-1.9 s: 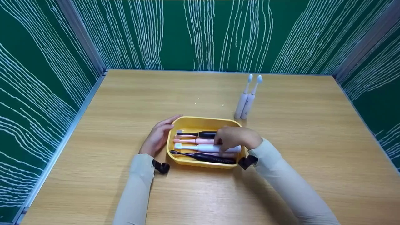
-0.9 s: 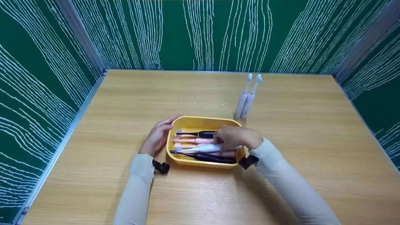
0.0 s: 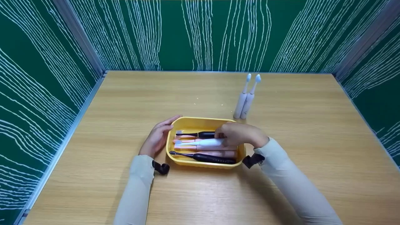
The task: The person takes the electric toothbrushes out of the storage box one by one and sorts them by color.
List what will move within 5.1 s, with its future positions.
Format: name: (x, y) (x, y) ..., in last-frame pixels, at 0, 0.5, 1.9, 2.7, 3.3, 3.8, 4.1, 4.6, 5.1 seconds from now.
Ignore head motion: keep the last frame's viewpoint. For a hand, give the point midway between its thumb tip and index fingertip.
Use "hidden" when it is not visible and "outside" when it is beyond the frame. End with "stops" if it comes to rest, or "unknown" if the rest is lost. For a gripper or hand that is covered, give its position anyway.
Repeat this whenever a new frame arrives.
white electric toothbrush: (208, 143) (208, 135) (224, 104) (246, 101) (255, 102) stops
right hand: (228, 143) (225, 135) (236, 110) (254, 106) (261, 107) stops

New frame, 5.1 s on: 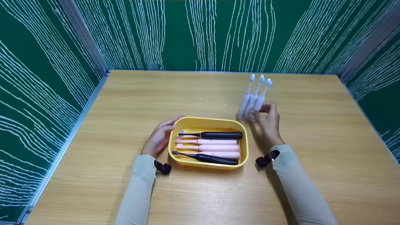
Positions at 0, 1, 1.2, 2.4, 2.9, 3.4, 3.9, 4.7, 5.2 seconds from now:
right hand: (264, 107) (265, 107) (266, 107) (264, 104) (252, 104) (237, 109) (229, 116) (225, 126) (224, 130)

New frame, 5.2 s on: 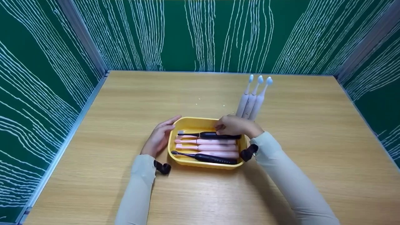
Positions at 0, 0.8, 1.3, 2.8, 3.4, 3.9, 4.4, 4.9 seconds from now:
black electric toothbrush with gold ring: (209, 135) (210, 135) (210, 135) (211, 131) (212, 128) (212, 125) (214, 119) (221, 112)
right hand: (223, 130) (225, 135) (225, 136) (223, 132) (226, 129) (227, 126) (230, 123) (236, 117)

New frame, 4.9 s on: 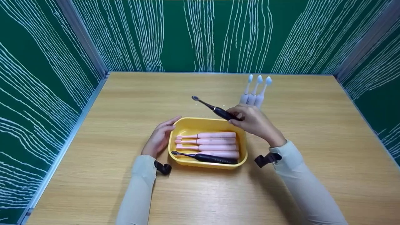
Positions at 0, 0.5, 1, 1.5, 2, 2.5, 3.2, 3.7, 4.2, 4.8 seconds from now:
black electric toothbrush with gold ring: (221, 112) (230, 105) (245, 102) (263, 97) (274, 96) (283, 97) (286, 99) stops
right hand: (236, 117) (243, 110) (257, 107) (272, 102) (280, 101) (289, 102) (290, 103) stops

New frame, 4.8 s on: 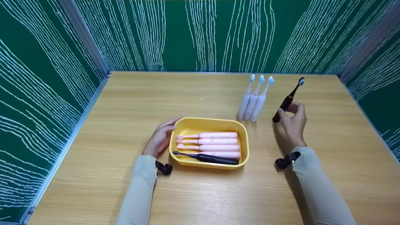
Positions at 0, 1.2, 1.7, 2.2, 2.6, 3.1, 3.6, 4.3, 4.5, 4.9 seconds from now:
right hand: (292, 105) (292, 104) (279, 102) (254, 107) (233, 120) (218, 137) (217, 150) (214, 155) stops

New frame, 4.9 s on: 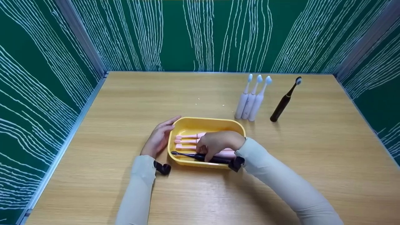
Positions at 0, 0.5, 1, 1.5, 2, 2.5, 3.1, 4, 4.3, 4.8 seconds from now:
black electric toothbrush: (204, 157) (204, 158) (205, 158) (206, 156) (207, 153) (210, 149) (214, 143) (221, 131) (225, 129) (234, 119)
right hand: (210, 157) (210, 157) (212, 157) (212, 155) (213, 152) (216, 149) (220, 141) (227, 130) (231, 128) (241, 118)

